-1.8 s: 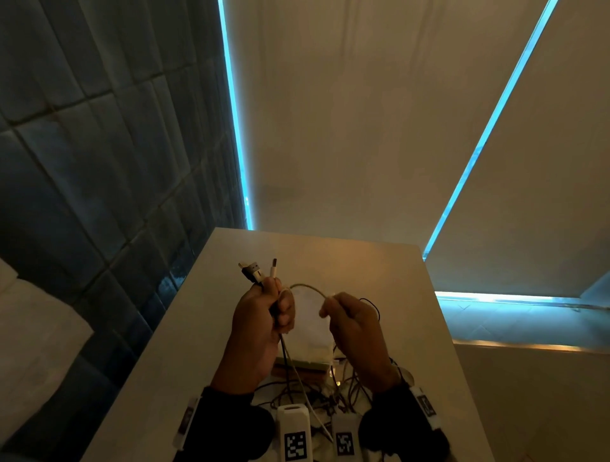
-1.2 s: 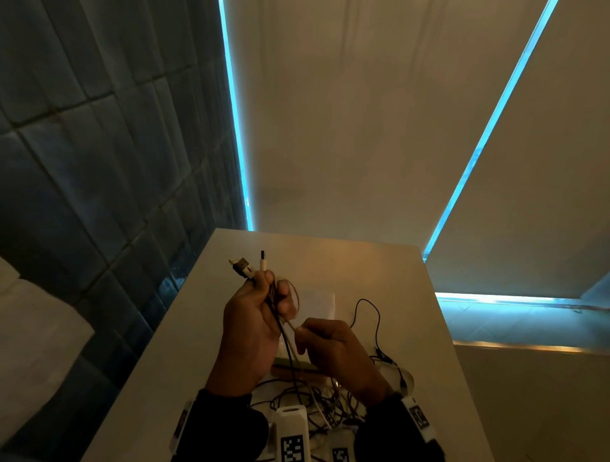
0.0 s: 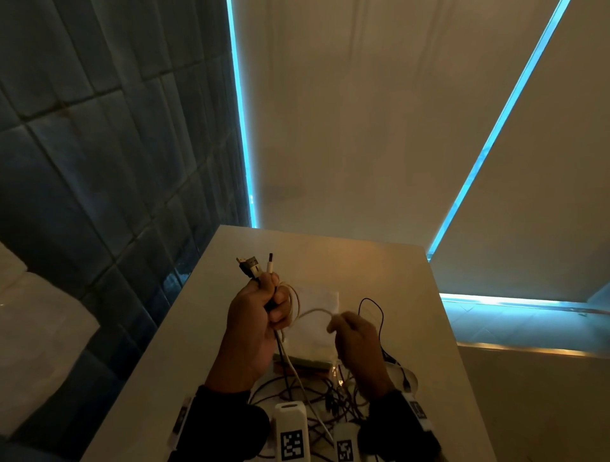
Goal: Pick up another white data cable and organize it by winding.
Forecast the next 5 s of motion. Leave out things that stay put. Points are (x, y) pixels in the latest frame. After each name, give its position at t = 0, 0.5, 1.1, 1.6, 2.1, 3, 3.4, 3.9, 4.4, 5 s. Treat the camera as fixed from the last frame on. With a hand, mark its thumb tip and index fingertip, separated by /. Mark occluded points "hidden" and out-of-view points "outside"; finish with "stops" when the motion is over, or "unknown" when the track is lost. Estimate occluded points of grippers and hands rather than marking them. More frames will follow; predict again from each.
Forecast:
left hand: (269, 272)/(274, 284) (261, 266)/(277, 278) (261, 268)/(268, 284) (262, 268)/(271, 284) (277, 275)/(291, 286) (264, 270)/(271, 282) (261, 267)/(270, 280) (276, 273)/(285, 289) (260, 266)/(272, 275) (258, 267)/(269, 279)
right hand: (334, 317)/(330, 335) (300, 308)/(301, 332) (311, 346)/(315, 363) (315, 355)/(322, 375) (323, 292)/(315, 316) (304, 347)/(307, 361) (309, 354)/(315, 372) (328, 289)/(323, 311) (301, 319)/(302, 342) (306, 343)/(303, 355)

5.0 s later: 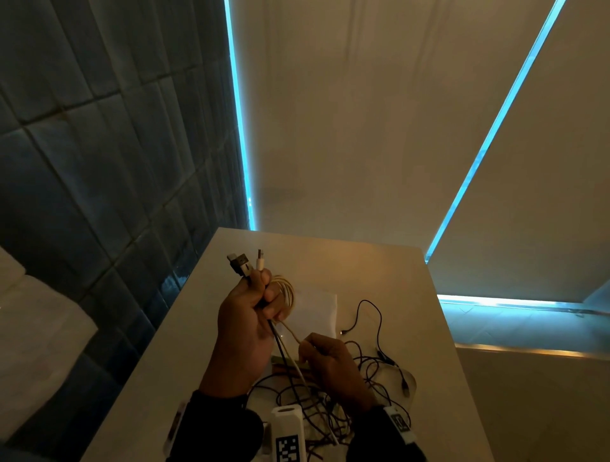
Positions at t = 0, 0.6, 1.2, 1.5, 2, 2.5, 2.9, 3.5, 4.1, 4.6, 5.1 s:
left hand: (257, 269)/(268, 281) (265, 272)/(271, 286) (263, 271)/(275, 280) (260, 271)/(270, 282) (259, 271)/(268, 283) (269, 278)/(275, 290) (268, 274)/(283, 285) (265, 275)/(272, 286) (260, 274)/(266, 286) (267, 278)/(277, 290) (258, 270)/(269, 282)
right hand: (304, 345)/(302, 356) (332, 323)/(325, 336) (294, 322)/(295, 344) (303, 340)/(304, 356) (306, 354)/(308, 371) (325, 316)/(319, 328) (296, 313)/(294, 327) (302, 354)/(297, 358) (308, 369)/(307, 385) (315, 293)/(309, 310) (291, 320)/(291, 339)

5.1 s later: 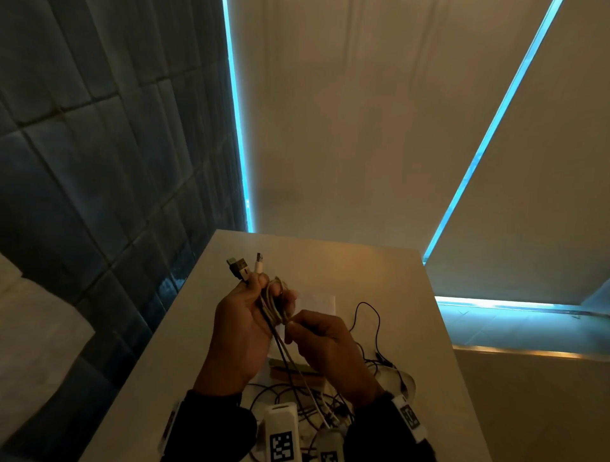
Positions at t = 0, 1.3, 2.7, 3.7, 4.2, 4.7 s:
right hand: (290, 322)/(289, 342) (325, 303)/(317, 319) (310, 364)/(311, 381) unknown

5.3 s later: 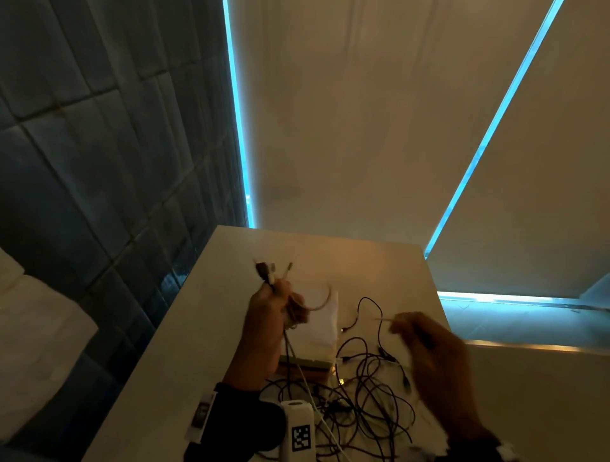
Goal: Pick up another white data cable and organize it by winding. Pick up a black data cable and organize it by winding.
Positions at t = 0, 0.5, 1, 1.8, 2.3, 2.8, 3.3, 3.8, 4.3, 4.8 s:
bunch of white and black data cables: (288, 309) (255, 305) (270, 295) (294, 311) (284, 304) (274, 298) (281, 301) (253, 301) (268, 303) (267, 304)
left hand: (280, 279)/(293, 293) (249, 267)/(262, 285) (258, 260)/(265, 274) (294, 279)/(306, 293) unknown
right hand: (394, 322)/(386, 333) (595, 411)/(584, 416) (440, 365)/(436, 362) (421, 314)/(414, 324) unknown

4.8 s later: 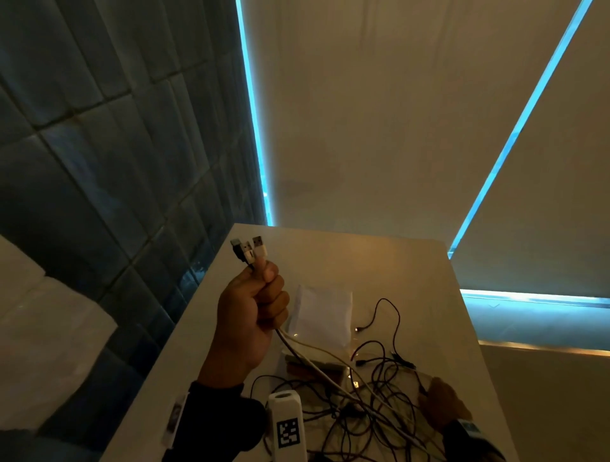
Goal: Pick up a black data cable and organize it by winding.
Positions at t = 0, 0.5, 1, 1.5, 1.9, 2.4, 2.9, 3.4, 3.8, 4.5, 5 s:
bunch of white and black data cables: (271, 309) (276, 311) (311, 319) (311, 316) (309, 311) (293, 313) (283, 313) (287, 316) (296, 311) (282, 310) (285, 304)
black data cable: (400, 361) (414, 362) (374, 337) (340, 308) (326, 321) (320, 338) (320, 348) (326, 299) (310, 320) (323, 338) (344, 348)
left hand: (262, 262)/(268, 281) (270, 263)/(278, 284) (325, 288)/(332, 296) (323, 280)/(336, 287) (308, 272)/(323, 299) (291, 271)/(301, 294) (281, 274)/(290, 290) (282, 275)/(294, 293) (288, 271)/(297, 288) (278, 270)/(288, 291) (282, 264)/(290, 284)
right hand: (417, 388)/(433, 379) (428, 356)/(439, 361) (374, 285)/(370, 291) (343, 300)/(339, 316) (330, 314)/(330, 334) (328, 333)/(332, 353) (340, 350)/(342, 370) (350, 295)/(343, 312) (326, 319)/(328, 339) (352, 338)/(361, 364) (441, 390)/(446, 418)

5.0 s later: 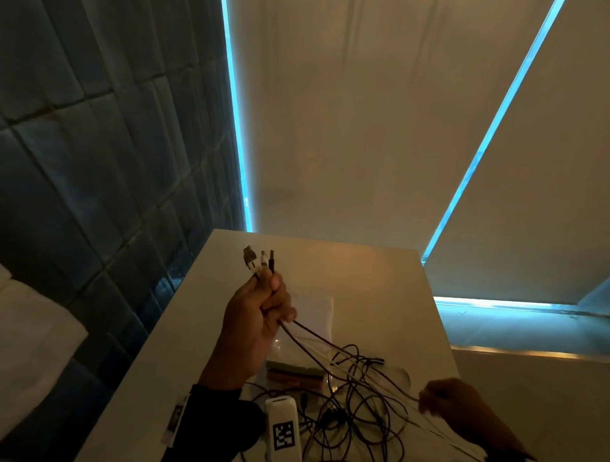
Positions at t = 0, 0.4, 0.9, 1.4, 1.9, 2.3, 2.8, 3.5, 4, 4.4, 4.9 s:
bunch of white and black data cables: (273, 307) (313, 303) hidden hidden hidden hidden (261, 324) (289, 316) (281, 309) (270, 305) (263, 313)
black data cable: (334, 346) (326, 326) hidden hidden hidden hidden (281, 354) (296, 363) (299, 336) (292, 340) (280, 352)
black data cable with thick plug: (305, 400) (305, 400) (305, 400) (305, 400) (305, 400) (310, 368) (316, 332) (307, 313) (303, 314) (302, 333) (297, 345)
left hand: (270, 267)/(278, 287) (306, 269)/(314, 291) unknown
right hand: (418, 389)/(423, 416) (328, 338)/(328, 359) unknown

